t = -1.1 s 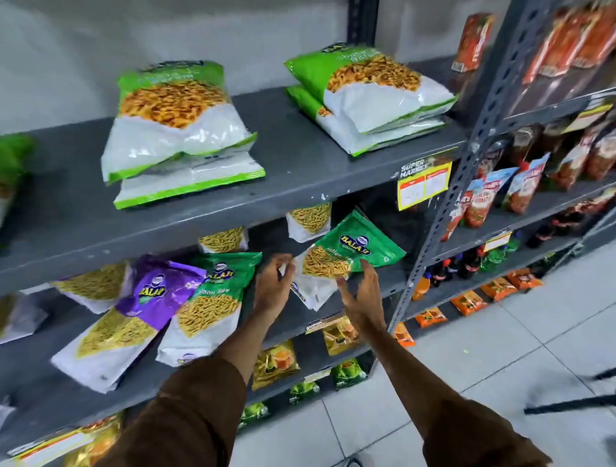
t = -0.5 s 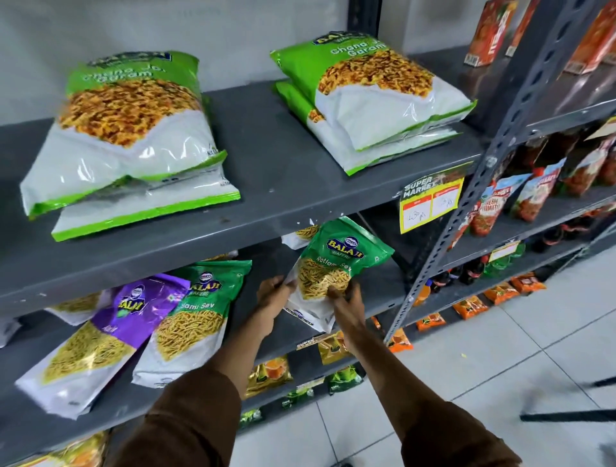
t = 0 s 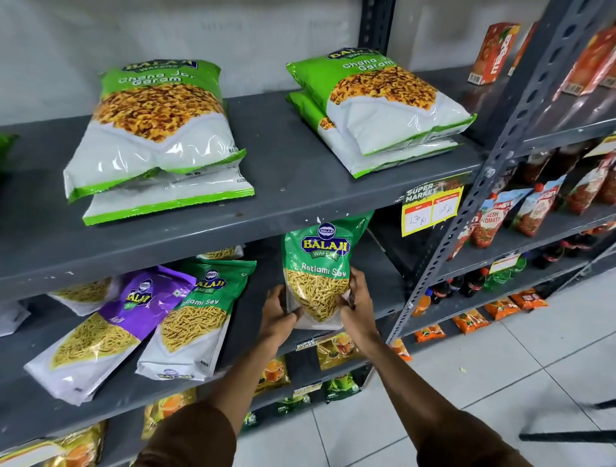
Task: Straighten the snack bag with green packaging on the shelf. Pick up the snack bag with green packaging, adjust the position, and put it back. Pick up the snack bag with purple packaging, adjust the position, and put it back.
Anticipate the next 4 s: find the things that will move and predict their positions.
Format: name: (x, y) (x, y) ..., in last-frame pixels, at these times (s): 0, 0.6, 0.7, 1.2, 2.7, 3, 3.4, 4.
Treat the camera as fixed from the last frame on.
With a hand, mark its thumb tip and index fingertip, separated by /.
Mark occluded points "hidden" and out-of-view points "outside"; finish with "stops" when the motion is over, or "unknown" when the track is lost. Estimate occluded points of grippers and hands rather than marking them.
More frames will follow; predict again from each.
green Balaji Ratlami Sev bag: (321, 270) (334, 262) (335, 262) (338, 267) stops
green Balaji Ratlami Sev bag: (195, 318) (195, 318) (195, 318) (195, 318) (199, 332) (228, 297) (229, 296) (222, 295)
left hand: (303, 313)/(289, 290) (327, 304)/(306, 282) (325, 306)/(307, 283) (195, 313)/(191, 303) (185, 399)/(165, 370) (223, 338)/(199, 320) (219, 336)/(205, 313) (69, 344)/(72, 349)
right hand: (341, 304)/(343, 273) (351, 291)/(355, 271) (352, 293)/(357, 275) (266, 333)/(269, 328) (228, 392)/(233, 347) (248, 329)/(264, 291) (246, 329)/(263, 294) (90, 355)/(120, 338)

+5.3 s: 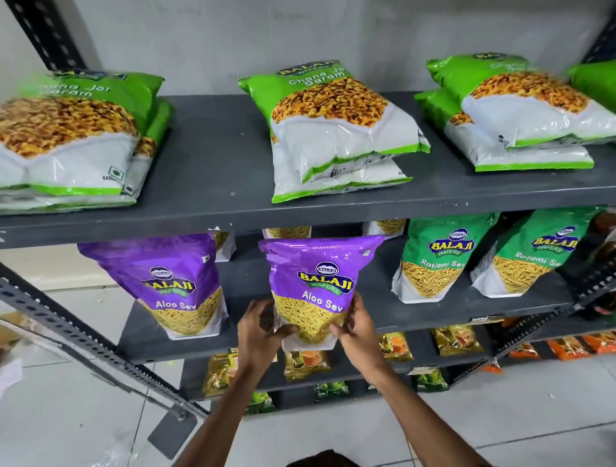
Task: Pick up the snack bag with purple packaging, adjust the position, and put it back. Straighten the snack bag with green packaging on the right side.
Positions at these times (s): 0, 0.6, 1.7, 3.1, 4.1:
green Balaji Ratlami Sev bag: (439, 258) (439, 258) (439, 258) (426, 260) (420, 260)
purple Balaji Aloo Sev bag: (316, 291) (304, 272) (296, 271) (291, 271) (291, 271)
left hand: (300, 332)/(280, 308) (293, 308)/(274, 285) (290, 313)/(263, 290) (416, 280)/(402, 276) (512, 272)/(489, 262)
right hand: (331, 331)/(339, 292) (315, 306)/(324, 270) (312, 309)/(333, 279) (441, 289)/(443, 277) (543, 280)/(547, 265)

